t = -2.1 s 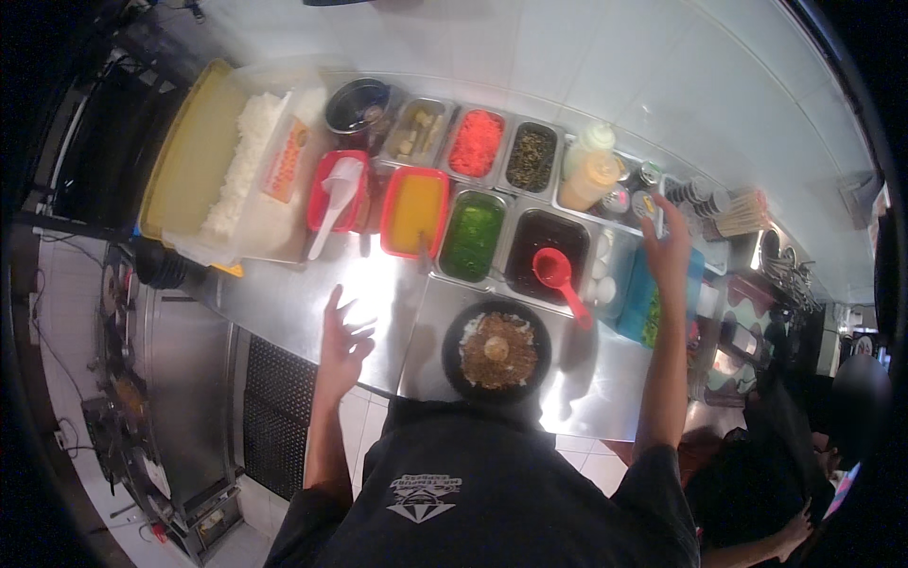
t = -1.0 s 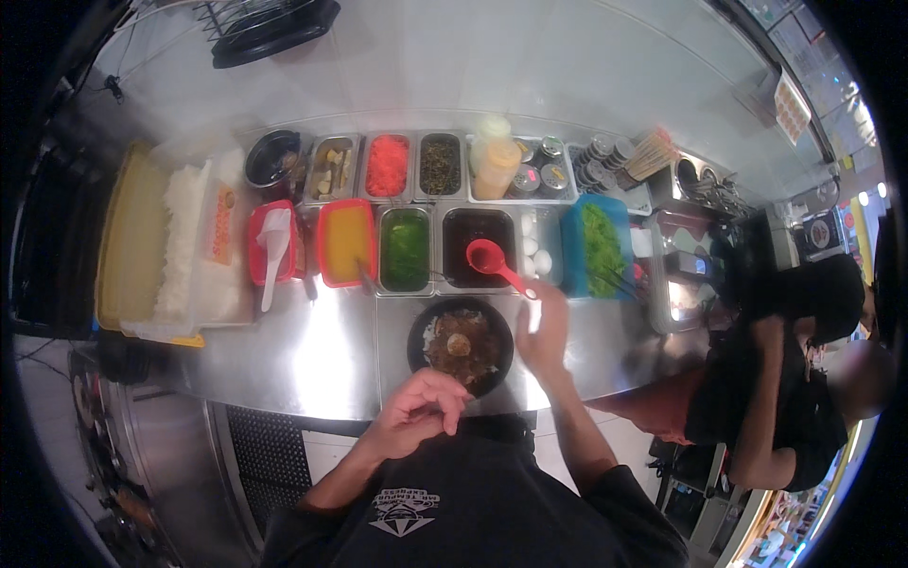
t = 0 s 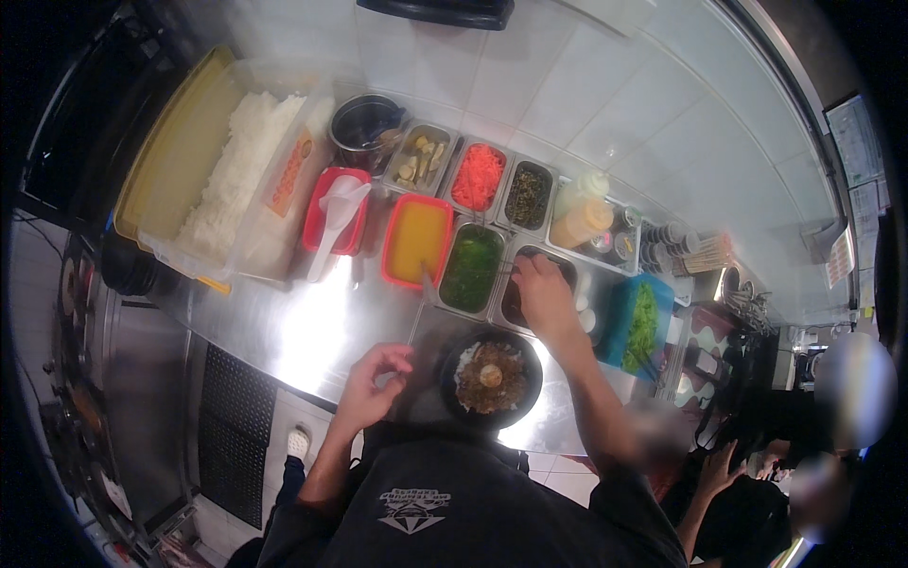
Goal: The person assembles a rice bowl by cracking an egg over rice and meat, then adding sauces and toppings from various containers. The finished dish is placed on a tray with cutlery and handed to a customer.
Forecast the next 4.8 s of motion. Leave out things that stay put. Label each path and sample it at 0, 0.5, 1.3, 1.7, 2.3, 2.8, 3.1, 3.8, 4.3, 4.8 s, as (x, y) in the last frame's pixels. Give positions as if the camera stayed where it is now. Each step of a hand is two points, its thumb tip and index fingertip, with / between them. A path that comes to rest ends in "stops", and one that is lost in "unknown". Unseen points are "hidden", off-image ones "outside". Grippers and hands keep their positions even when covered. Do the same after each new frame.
small metal tongs: (504, 270) (505, 265) (528, 354) (526, 389) (526, 384) (543, 394) (542, 394) (534, 396) stops
left hand: (400, 381)/(406, 358) (389, 377)/(397, 344) (388, 376)/(397, 345) (391, 377)/(402, 344) (387, 377)/(398, 341) stops
right hand: (519, 284)/(516, 268) (535, 278)/(532, 266) (560, 370)/(559, 360) (547, 402)/(547, 393) (551, 400)/(553, 387) (559, 409)/(560, 392) (554, 412)/(558, 393) (547, 416)/(551, 396) stops

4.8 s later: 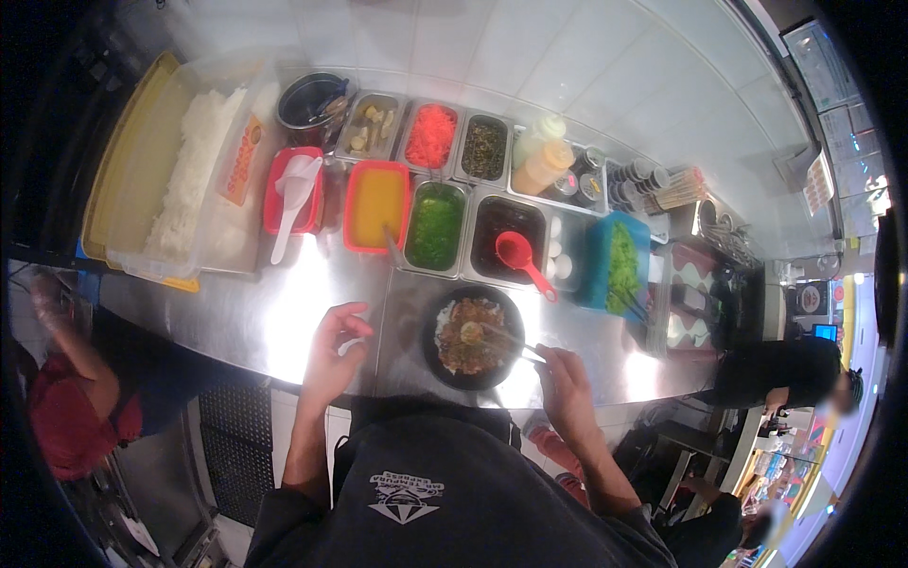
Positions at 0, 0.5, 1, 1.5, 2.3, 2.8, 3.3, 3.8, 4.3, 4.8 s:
small metal tongs: (514, 345) (504, 355) (514, 352) (520, 348) (521, 263) (464, 252) stops
small metal tongs: (433, 172) (433, 172) (433, 172) (433, 172) (433, 172) (433, 172) (433, 172) (433, 163) (454, 119) (444, 120)
left hand: (362, 348)/(364, 308) (362, 350)/(363, 310) (361, 349)/(363, 307) (361, 348)/(363, 306) (364, 350)/(368, 314) (348, 346)/(345, 310) (350, 326)/(348, 318) stops
right hand: (538, 372)/(541, 349) (524, 379)/(524, 359) (539, 370)/(537, 353) (548, 369)/(547, 348) (553, 296)/(555, 277) (478, 255)/(475, 232) (495, 217)/(491, 204) (433, 174)/(454, 165) (470, 124)/(485, 123) (457, 114)/(468, 115)

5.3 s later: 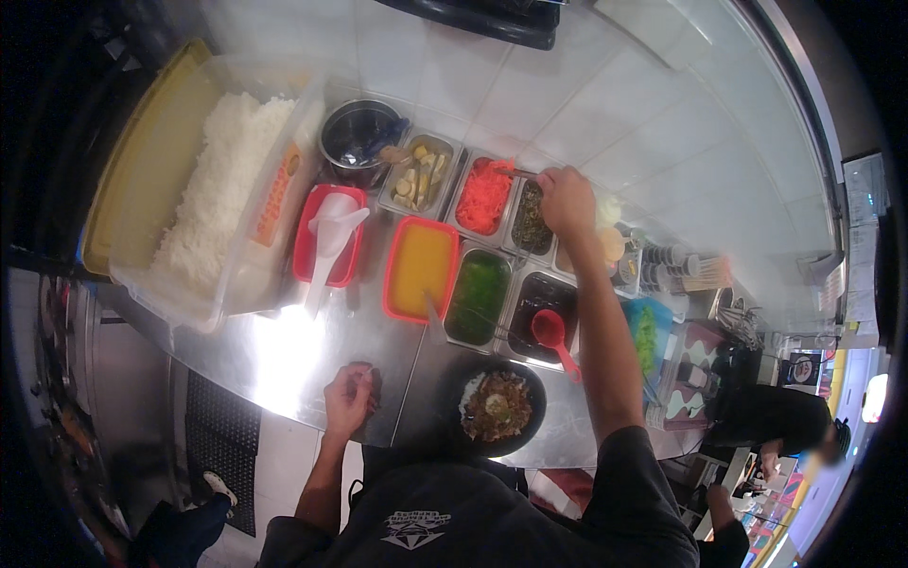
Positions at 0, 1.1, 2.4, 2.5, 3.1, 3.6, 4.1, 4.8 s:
small metal tongs: (519, 173) (526, 177) (502, 383) (503, 382) (522, 389) (516, 383) (522, 388) (554, 320)
right hand: (543, 177)/(544, 181) (547, 184)/(548, 189) (511, 400)/(516, 391) (513, 399)/(519, 390) (545, 406)/(542, 391) (541, 403)/(535, 386) (545, 407)/(537, 389) (571, 345)/(573, 322)

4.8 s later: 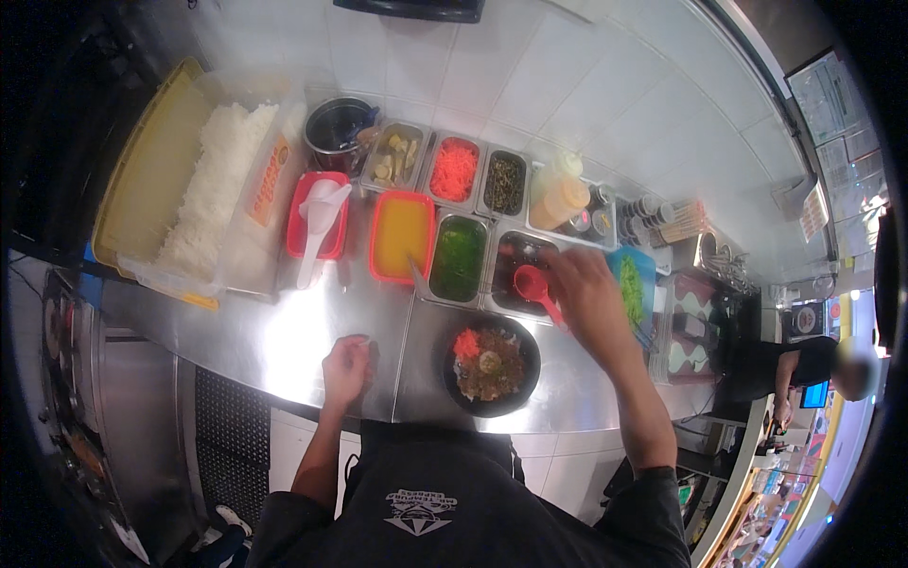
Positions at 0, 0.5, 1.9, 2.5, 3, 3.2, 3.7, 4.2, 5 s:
black bowl of rice and meat: (490, 364) (490, 364) (497, 368) (607, 437) (622, 402) (625, 403) (625, 379) (617, 396) (617, 396)
small metal tongs: (525, 257) (475, 177) hidden hidden hidden hidden hidden hidden hidden
left hand: (363, 347)/(363, 341) (362, 349)/(362, 342) (434, 378)/(434, 357) (539, 437)/(546, 412) (562, 405)/(562, 386) (565, 405)/(562, 387) (571, 409)/(564, 396) (667, 378)/(674, 367) (658, 370)/(667, 360)
right hand: (546, 280)/(544, 257) (467, 199)/(469, 190) (529, 448)/(527, 439) (589, 495)/(588, 487) (644, 452)/(643, 444) (656, 423)/(654, 415) (676, 365)/(665, 368) stops

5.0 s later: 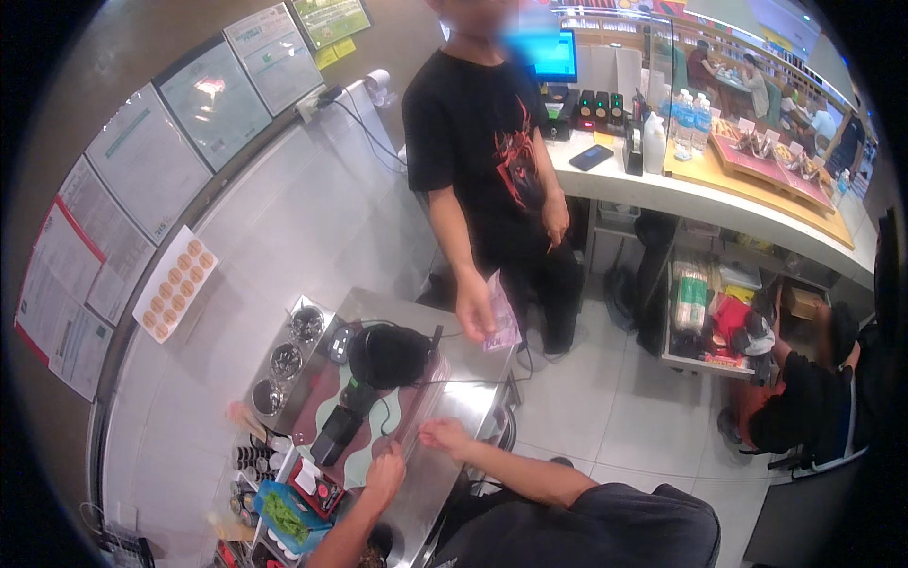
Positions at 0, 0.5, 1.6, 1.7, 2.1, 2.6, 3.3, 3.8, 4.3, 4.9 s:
black bowl of rice and meat: (375, 547) (375, 547) (375, 547) (375, 547) (375, 547) (375, 547) (375, 547) (351, 553) outside outside
maroon and mint wavy-patterned tray: hidden (412, 408) (415, 391) (408, 395) (419, 410) (438, 498) (519, 529) (488, 554) outside outside
left hand: (396, 463)/(391, 446) (394, 451)/(387, 430) (388, 436)/(389, 416) (383, 442)/(386, 421) (384, 430)/(392, 404) (406, 438)/(415, 413) (330, 567)/(310, 564) outside/(352, 562) outside outside
right hand: (420, 426)/(420, 426) (405, 426)/(408, 426) (392, 411)/(399, 413) (386, 418)/(391, 417) (408, 435)/(408, 428) (503, 506)/(502, 489) (606, 520)/(604, 507) (549, 557)/(548, 540) outside outside

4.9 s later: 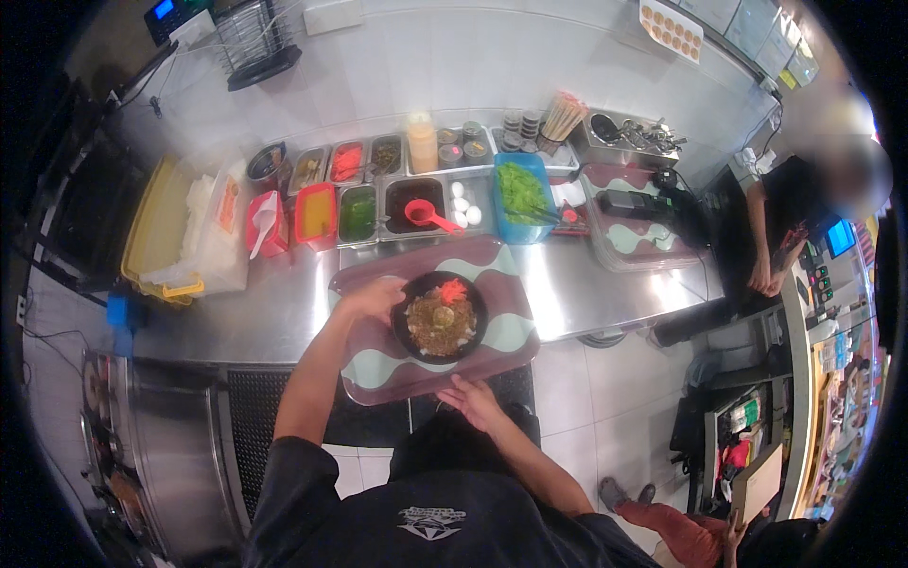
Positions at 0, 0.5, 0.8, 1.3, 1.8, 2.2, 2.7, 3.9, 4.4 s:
black bowl of rice and meat: (440, 317) (449, 303) (452, 303) (454, 309) (461, 301) (463, 293) stops
left hand: (404, 297)/(414, 287) (440, 263)/(455, 259) (450, 261)/(469, 260) (476, 272)/(488, 280) (483, 259)/(495, 255) (453, 338)/(448, 340) (462, 400)/(464, 381) (439, 410)/(426, 399) (466, 375)/(462, 356)
right hand: (456, 375)/(451, 373) (477, 379)/(471, 383) (521, 365)/(521, 375) (540, 321)/(541, 330) (570, 253)/(573, 264) (548, 231)/(554, 211) (549, 229)/(553, 206) (569, 202)/(570, 203) (576, 184)/(577, 182)

